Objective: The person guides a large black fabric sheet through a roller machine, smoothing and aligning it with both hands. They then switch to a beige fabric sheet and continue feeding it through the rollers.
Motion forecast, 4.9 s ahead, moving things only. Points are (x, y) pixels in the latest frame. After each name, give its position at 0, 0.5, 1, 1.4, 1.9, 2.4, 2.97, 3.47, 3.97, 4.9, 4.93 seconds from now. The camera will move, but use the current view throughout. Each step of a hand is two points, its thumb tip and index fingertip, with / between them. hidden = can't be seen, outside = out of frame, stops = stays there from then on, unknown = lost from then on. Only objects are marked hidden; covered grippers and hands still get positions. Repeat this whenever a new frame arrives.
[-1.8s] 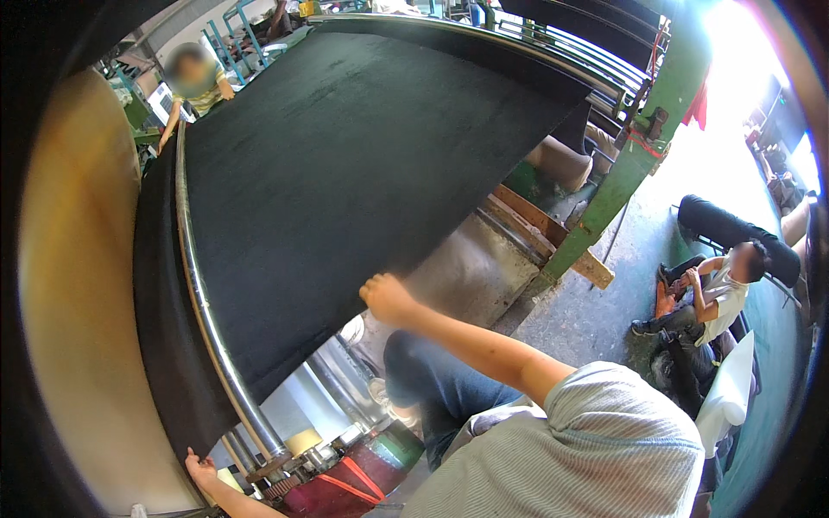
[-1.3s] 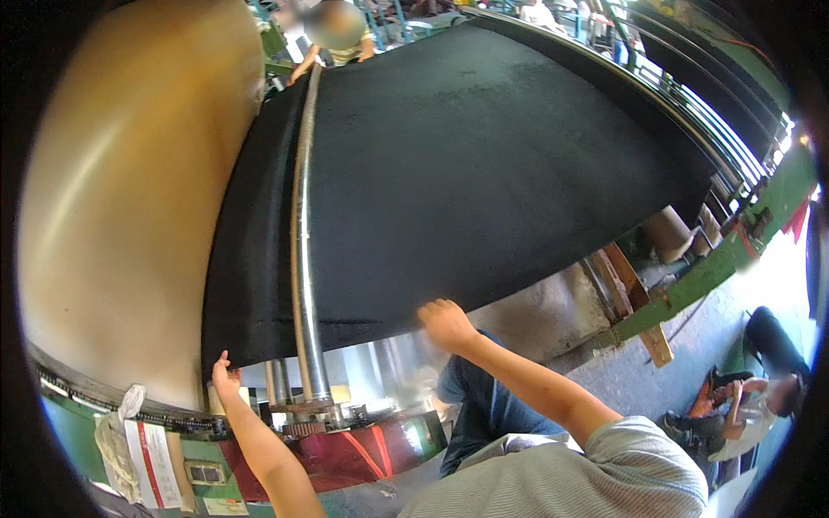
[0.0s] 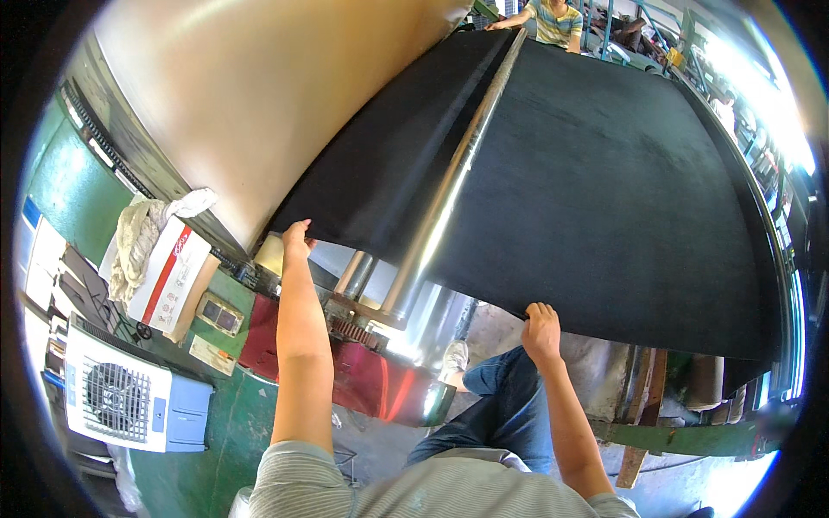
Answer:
large black fabric sheet: (551, 207) (566, 196) (597, 191) (612, 175) (633, 202) stops
left hand: (303, 225)/(305, 222) (311, 220)/(315, 218) (309, 222)/(307, 225) (311, 216)/(316, 213) (321, 205)/(327, 203) (320, 202)/(327, 200) (305, 212)/(312, 210) (313, 207)/(320, 207) (313, 206)/(319, 208) (301, 212)/(307, 218) (302, 213)/(308, 219)
right hand: (528, 320)/(528, 315) (608, 317)/(609, 307) (546, 334)/(545, 328) (613, 318)/(616, 310) (564, 330)/(564, 322) (566, 319)/(569, 313) (574, 323)/(576, 322) (535, 326)/(538, 324) (584, 321)/(585, 323) (563, 309)/(567, 306) (575, 306)/(578, 303)

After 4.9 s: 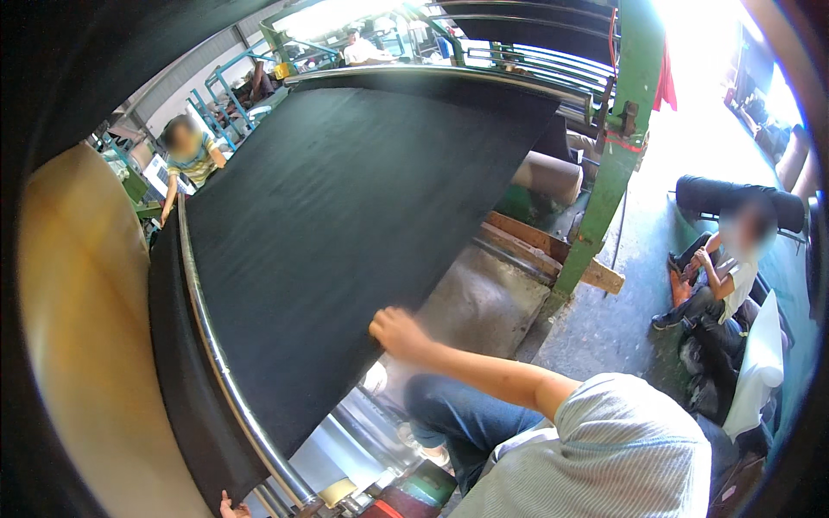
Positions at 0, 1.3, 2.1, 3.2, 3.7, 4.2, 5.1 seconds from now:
large black fabric sheet: (330, 223) (300, 273) (276, 297) (252, 326) (255, 325) (259, 342) (255, 351)
left hand: (224, 497)/(231, 496) (221, 512)/(220, 508) (232, 513)/(231, 510) (232, 510)/(233, 507) (232, 506)/(232, 501) (236, 507)/(237, 510) (225, 492)/(226, 493)
right hand: (383, 338)/(381, 333) (399, 326)/(397, 324) (385, 375)/(377, 375) (385, 378)/(379, 379) (410, 307)/(400, 303) (392, 361)/(387, 359) (413, 326)/(413, 319)

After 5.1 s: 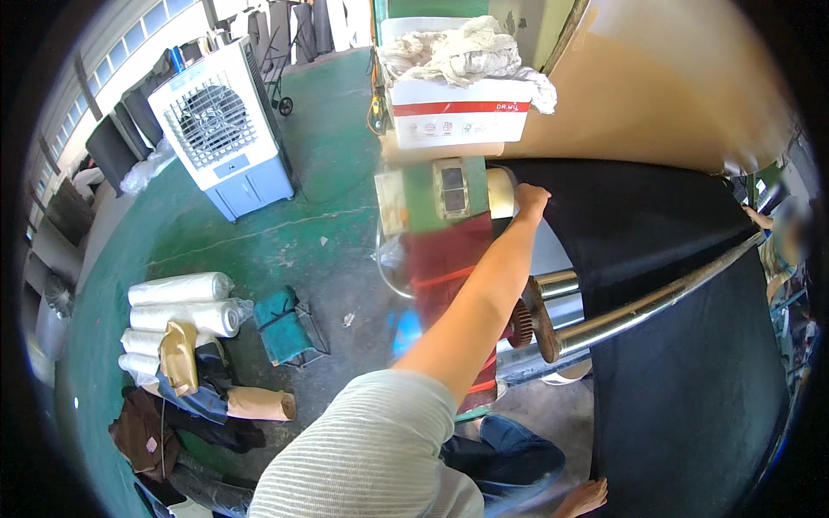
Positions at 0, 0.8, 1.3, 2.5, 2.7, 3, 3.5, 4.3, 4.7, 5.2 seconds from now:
large black fabric sheet: (674, 343) (681, 359) (691, 395) (693, 436) (690, 442) (690, 435) (689, 441) (692, 449) (692, 432) (694, 433)
left hand: (543, 192)/(541, 192) (540, 196)/(541, 194) (535, 192)/(538, 192) (508, 162)/(515, 158) (521, 176)/(528, 173) (512, 170)/(519, 164) (512, 163)/(519, 157) (527, 179)/(533, 174) (505, 160)/(512, 158) (508, 165)/(515, 161)
right hand: (596, 479)/(599, 479) (593, 426)/(603, 425) (606, 484)/(608, 480) (599, 462)/(599, 462) (593, 452)/(593, 452) (599, 436)/(601, 437) (606, 458)/(605, 459) (612, 468)/(614, 468) (592, 442)/(592, 442) (612, 447)/(617, 446)

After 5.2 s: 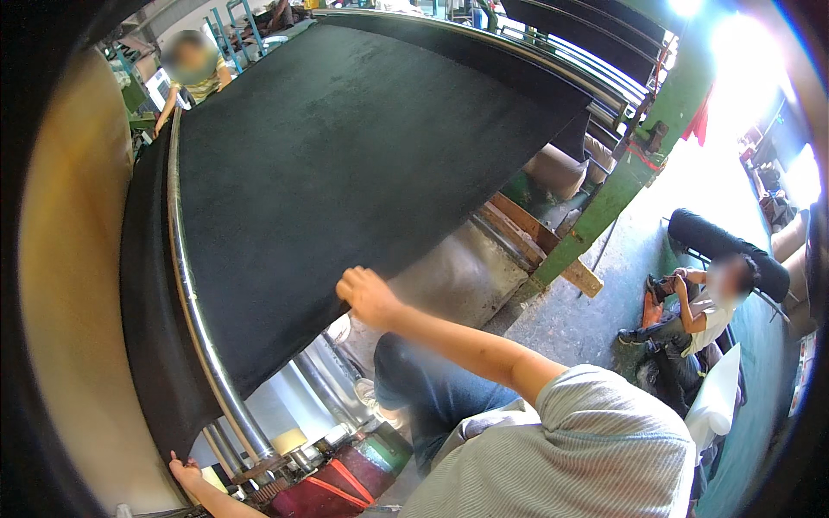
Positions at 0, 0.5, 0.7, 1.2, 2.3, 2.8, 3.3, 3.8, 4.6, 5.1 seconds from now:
large black fabric sheet: (330, 171) (334, 171) (330, 174) (330, 175) (334, 169) (330, 174) (323, 173) (332, 174) (329, 188) (319, 198)
left hand: (174, 456)/(168, 448) (173, 454)/(168, 446) (173, 459)/(168, 450) (175, 458)/(172, 449) (173, 441)/(167, 429) (171, 452)/(167, 445) (176, 444)/(172, 436) (172, 460)/(167, 451) stops
right hand: (351, 300)/(349, 294) (354, 322)/(355, 319) (340, 339)/(340, 335) (365, 290)/(362, 285) (375, 281)/(374, 277) (350, 337)/(352, 333) (379, 284)/(379, 281) (348, 333)/(349, 329) (379, 299)/(377, 296) (350, 335)/(346, 333)

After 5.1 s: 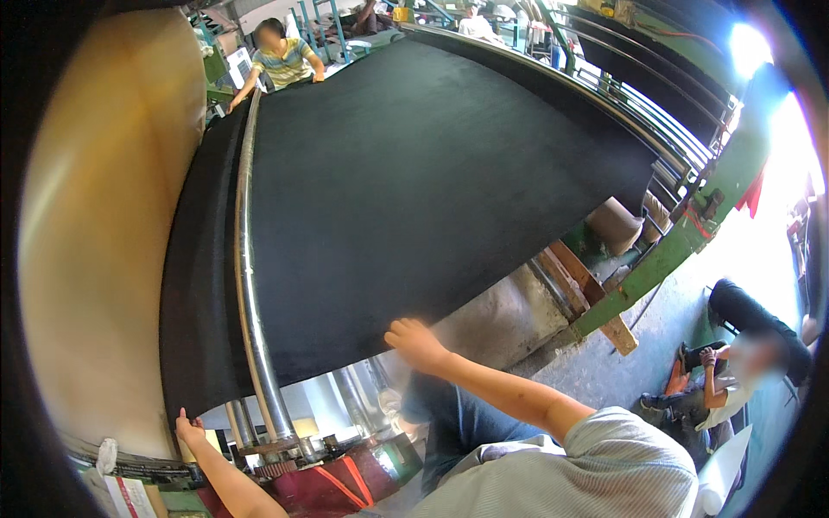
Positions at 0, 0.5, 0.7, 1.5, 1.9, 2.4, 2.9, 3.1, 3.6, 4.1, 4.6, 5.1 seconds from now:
large black fabric sheet: (395, 207) (400, 201) (402, 203) (347, 212) (327, 237) (347, 221) (400, 193) (405, 193) (401, 195) (411, 191) stops
left hand: (185, 414)/(182, 404) (186, 409)/(184, 400) (193, 400)/(189, 388) (204, 401)/(195, 391) (192, 410)/(191, 404) (194, 403)/(192, 402) (190, 406)/(187, 395) (191, 400)/(188, 389) (184, 401)/(184, 395) (191, 392)/(190, 382) (189, 396)/(192, 394) (187, 387)/(195, 386)
right hand: (400, 343)/(396, 340) (447, 297)/(446, 291) (440, 316)/(439, 313) (442, 316)/(434, 298) (455, 299)/(451, 294) (412, 340)/(410, 340) (419, 311)/(411, 305) (444, 304)/(439, 297) (402, 345)/(398, 341) (460, 286)/(459, 283) (415, 333)/(415, 331) (402, 337)/(401, 333)

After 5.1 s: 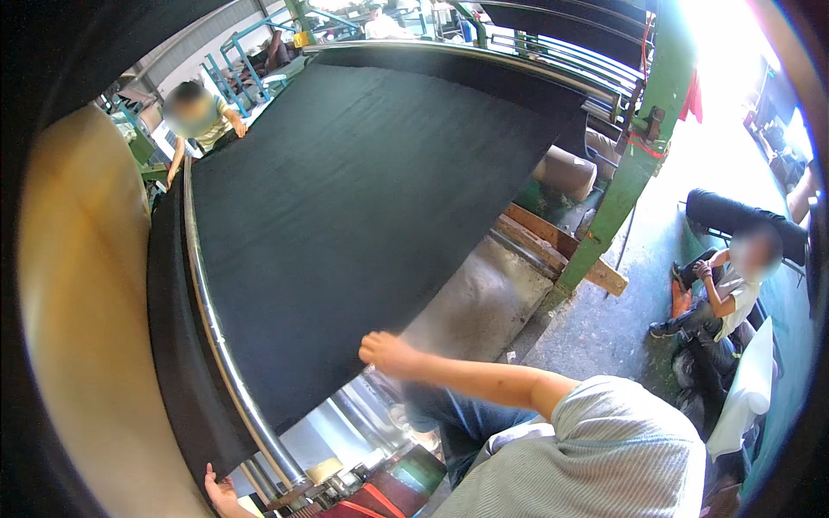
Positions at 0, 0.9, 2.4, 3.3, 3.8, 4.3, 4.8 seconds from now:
large black fabric sheet: (339, 214) (338, 214) (321, 240) (287, 265) (271, 285) (265, 297) (272, 283)
left hand: (206, 470)/(213, 467) (209, 479)/(207, 474) (218, 469)/(214, 463) (219, 482)/(218, 477) (215, 478)/(215, 478) (221, 493)/(220, 490) (216, 495)/(213, 489)
right hand: (372, 361)/(370, 357) (374, 368)/(372, 364) (366, 385)/(362, 380) (403, 350)/(400, 349) (372, 374)/(369, 373) (369, 333)/(361, 316) (411, 305)/(395, 268)

